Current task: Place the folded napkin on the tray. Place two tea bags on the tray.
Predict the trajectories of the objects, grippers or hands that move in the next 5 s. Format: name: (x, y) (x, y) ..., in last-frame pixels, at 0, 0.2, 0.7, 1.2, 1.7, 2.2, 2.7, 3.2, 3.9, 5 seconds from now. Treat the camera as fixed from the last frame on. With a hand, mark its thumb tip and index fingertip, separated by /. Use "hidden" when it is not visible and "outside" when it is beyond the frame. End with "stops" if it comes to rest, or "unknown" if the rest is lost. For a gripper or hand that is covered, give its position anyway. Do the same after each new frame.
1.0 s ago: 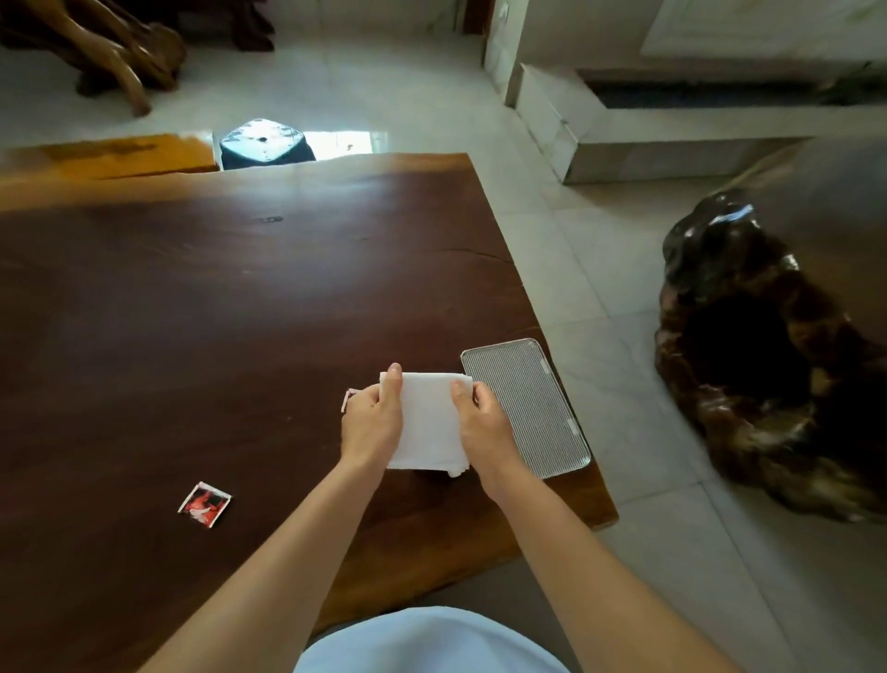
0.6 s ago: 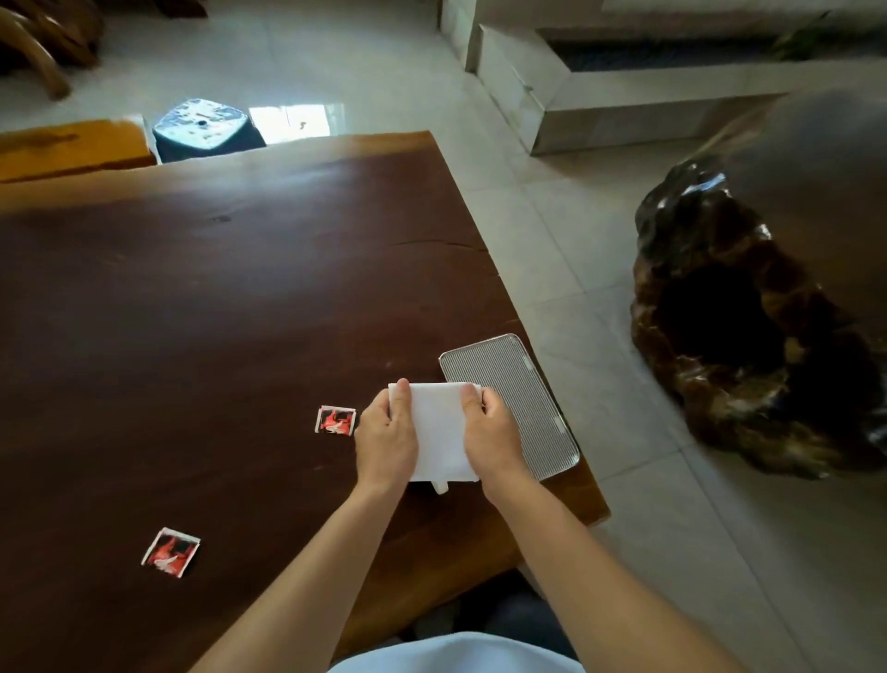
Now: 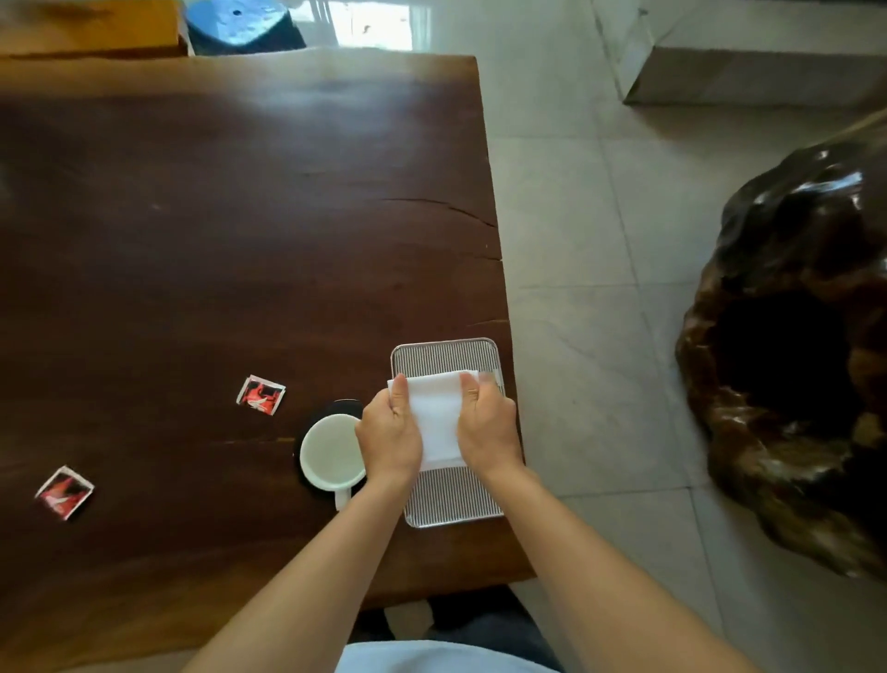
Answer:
folded white napkin: (437, 419) (448, 404) (449, 377) (448, 370) (448, 371) (445, 378) stops
red and black tea bag: (64, 493) (64, 493) (64, 493) (64, 493) (64, 493) (64, 493) (64, 493) (64, 493) (72, 487) (146, 514)
red and black tea bag: (261, 395) (261, 395) (261, 395) (261, 395) (261, 395) (261, 395) (261, 395) (261, 395) (256, 394) (219, 482)
left hand: (394, 373)/(413, 407) (416, 369)/(423, 400) (442, 395)/(419, 363) (432, 400)/(417, 361) (438, 400)/(418, 360) (423, 405)/(414, 367) (331, 391)/(308, 362) (157, 471)/(144, 469) (66, 498)/(49, 471) (127, 522)/(129, 509)
right hand: (470, 370)/(464, 390) (473, 360)/(470, 385) (469, 395)/(466, 366) (466, 399)/(470, 370) (475, 397)/(477, 363) (498, 394)/(493, 380) (396, 364)/(393, 345) (256, 404)/(262, 402) (229, 409)/(237, 383) (185, 485)/(187, 476)

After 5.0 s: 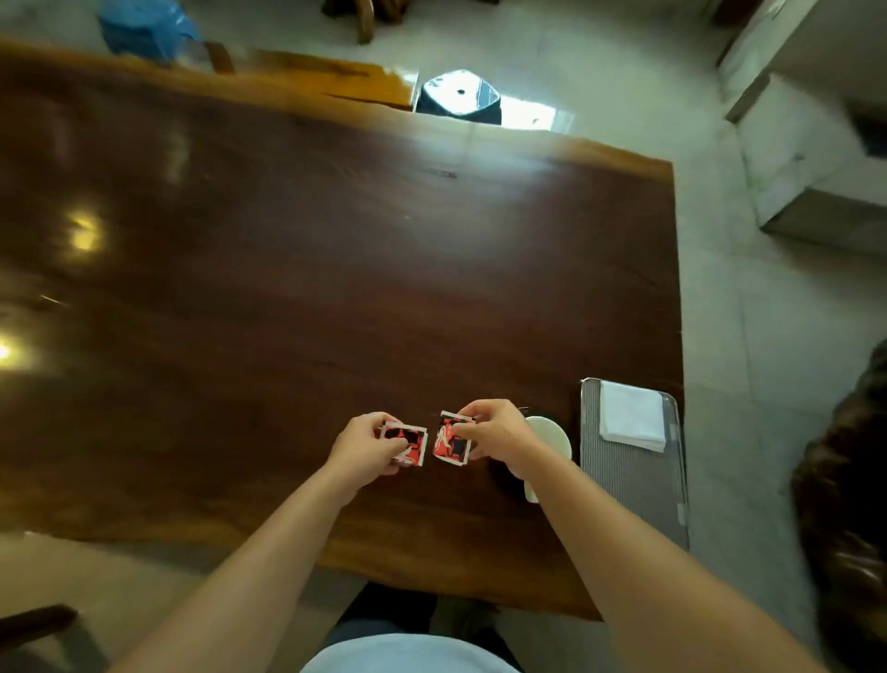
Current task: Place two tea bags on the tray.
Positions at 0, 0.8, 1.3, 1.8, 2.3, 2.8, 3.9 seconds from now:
red and black tea bag: (405, 444) (530, 488) (572, 492) (601, 536) (606, 546) (590, 503) (641, 509)
red and black tea bag: (453, 438) (595, 487) (590, 491) (608, 527) (624, 532) (603, 481) (698, 532)
left hand: (404, 443)/(406, 433) (524, 500)/(528, 485) (591, 539)/(583, 496) (632, 549)/(607, 529) (620, 546)/(627, 539) (608, 489)/(621, 491) (652, 515)/(660, 512)
right hand: (452, 428)/(451, 422) (608, 479)/(596, 477) (602, 504)/(610, 493) (623, 542)/(616, 520) (642, 545)/(643, 516) (620, 475)/(626, 476) (706, 539)/(711, 520)

